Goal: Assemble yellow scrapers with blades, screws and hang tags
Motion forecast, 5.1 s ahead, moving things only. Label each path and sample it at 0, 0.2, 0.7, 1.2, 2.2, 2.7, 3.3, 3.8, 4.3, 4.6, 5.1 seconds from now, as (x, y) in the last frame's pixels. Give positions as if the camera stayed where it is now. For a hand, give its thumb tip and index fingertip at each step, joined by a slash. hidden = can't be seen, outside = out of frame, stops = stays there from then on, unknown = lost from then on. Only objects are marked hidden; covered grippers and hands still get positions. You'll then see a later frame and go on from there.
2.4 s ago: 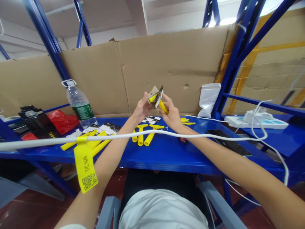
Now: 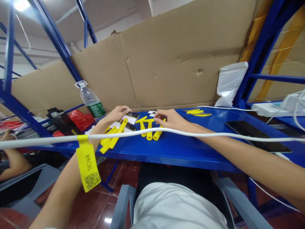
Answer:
black and white hang tag card: (131, 118) (131, 123) (134, 123) (132, 122) stops
yellow T-shaped scraper handle: (142, 126) (142, 126) (142, 126) (142, 126) (143, 122) (155, 100) (161, 110) (160, 111) (160, 117) (161, 128) (162, 131)
left hand: (131, 111)/(131, 112) (132, 117)/(130, 119) (133, 125)/(132, 118) (130, 127)/(131, 120) (142, 124)/(140, 119) (153, 112)/(152, 102) (167, 126)/(161, 109) (168, 126)/(163, 110) (170, 125)/(168, 126) (170, 125)/(167, 126) (169, 123)/(168, 130)
right hand: (155, 119)/(154, 120) (158, 120)/(156, 122) (159, 120)/(159, 123) (162, 119)/(164, 122) (165, 120)/(167, 122) (165, 100)/(163, 100) (161, 112)/(162, 105) (160, 114)/(163, 104) (158, 116)/(161, 98) (160, 108)/(165, 109) (186, 105)/(184, 104)

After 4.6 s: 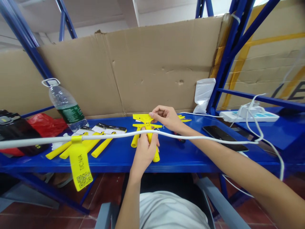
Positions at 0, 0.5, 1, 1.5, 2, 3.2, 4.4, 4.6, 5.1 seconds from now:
yellow T-shaped scraper handle: (151, 136) (152, 139) (156, 144) (156, 144) (156, 144) (156, 147) (149, 159) stops
metal scraper blade: hidden hidden hidden hidden (182, 120) (163, 109) (149, 132) stops
left hand: (158, 131)/(155, 133) (157, 130)/(155, 137) (162, 136)/(160, 144) (163, 137)/(159, 144) (163, 137)/(161, 144) (163, 137)/(159, 142) (156, 133)/(154, 142) (158, 135)/(154, 149) (156, 133)/(154, 150)
right hand: (148, 115)/(152, 116) (170, 111)/(169, 111) (178, 122)/(179, 119) (177, 124)/(178, 121) (176, 121)/(177, 118) (160, 107)/(163, 105) (150, 132)/(151, 131) (149, 133)/(151, 132) (149, 122)/(152, 127)

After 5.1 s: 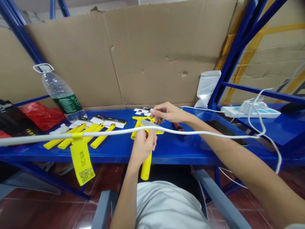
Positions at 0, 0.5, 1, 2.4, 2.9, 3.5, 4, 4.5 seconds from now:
yellow T-shaped scraper handle: (148, 151) (144, 143) (154, 134) (153, 139) (153, 138) (154, 140) stops
metal scraper blade: (151, 125) (134, 118) (143, 107) (147, 113) (147, 113) (147, 114) (147, 114) (148, 117)
yellow blade clamp plate: (183, 115) (183, 115) (177, 115) (176, 79) (166, 83) (141, 112) (148, 112) (155, 115)
left hand: (157, 125)/(154, 142) (138, 116)/(139, 126) (147, 102)/(149, 114) (151, 111)/(151, 119) (153, 110)/(152, 119) (156, 113)/(153, 117) (154, 115)/(152, 116) (156, 114)/(153, 122)
right hand: (150, 113)/(153, 120) (176, 117)/(178, 115) (176, 120)/(179, 119) (182, 80)/(179, 75) (166, 89)/(168, 89) (154, 113)/(151, 112) (155, 113)/(151, 113) (155, 117)/(152, 115)

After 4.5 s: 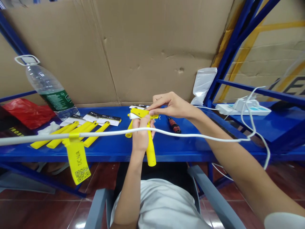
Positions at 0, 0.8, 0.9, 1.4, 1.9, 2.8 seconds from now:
metal scraper blade: (142, 115) (141, 115) (141, 115) (141, 114) (135, 111) (137, 110)
left hand: (151, 112)/(148, 120) (149, 106)/(147, 119) (150, 107)/(147, 121) (147, 107)/(146, 119) (144, 107)/(143, 114) (146, 108)/(146, 115)
right hand: (150, 115)/(147, 113) (148, 113)/(156, 112) (148, 112)/(157, 112) (148, 102)/(156, 107) (143, 105)/(151, 109) (144, 111)/(149, 110)

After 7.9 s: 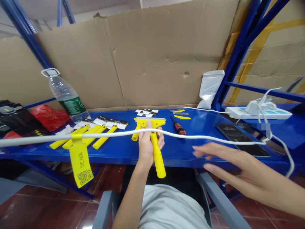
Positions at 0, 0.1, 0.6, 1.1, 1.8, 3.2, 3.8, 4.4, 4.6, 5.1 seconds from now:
yellow T-shaped scraper handle: (156, 148) (156, 151) (158, 153) (160, 154) (161, 153) (158, 150) (144, 151) (144, 153) stops
yellow blade clamp plate: (151, 123) (152, 127) (155, 129) (159, 130) (159, 130) (153, 127) (143, 127) (144, 129) stops
left hand: (152, 116)/(156, 131) (155, 122)/(157, 133) (159, 127)/(161, 134) (163, 127)/(162, 136) (166, 129)/(166, 139) (157, 127)/(157, 135) (147, 128)/(147, 136) (147, 131)/(147, 136) stops
right hand: (208, 167)/(198, 153) (189, 147)/(181, 135) (162, 125)/(158, 129) (165, 126)/(162, 130) (167, 124)/(163, 129) (171, 116)/(162, 116) (170, 120)/(168, 122) (167, 122)/(167, 125) (169, 123)/(167, 125) (168, 128)/(168, 128)

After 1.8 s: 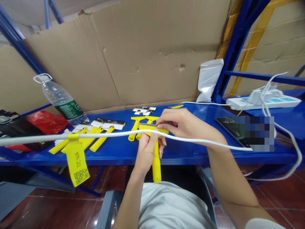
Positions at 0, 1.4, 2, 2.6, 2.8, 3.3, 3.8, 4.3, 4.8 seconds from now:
yellow T-shaped scraper handle: (156, 154) (153, 151) (140, 152) (139, 154) stops
yellow blade clamp plate: (153, 130) (147, 127) (137, 127) (139, 130) stops
left hand: (159, 128)/(161, 138) (151, 127)/(152, 135) (140, 129)/(143, 136) (141, 131)/(143, 137) stops
right hand: (161, 124)/(158, 129) (165, 114)/(156, 115) (166, 118)/(164, 120) (165, 120)/(165, 122) (166, 120)/(165, 123) (166, 126)/(166, 125) (164, 128)/(165, 127) (164, 129)/(164, 129) (162, 127)/(165, 129)

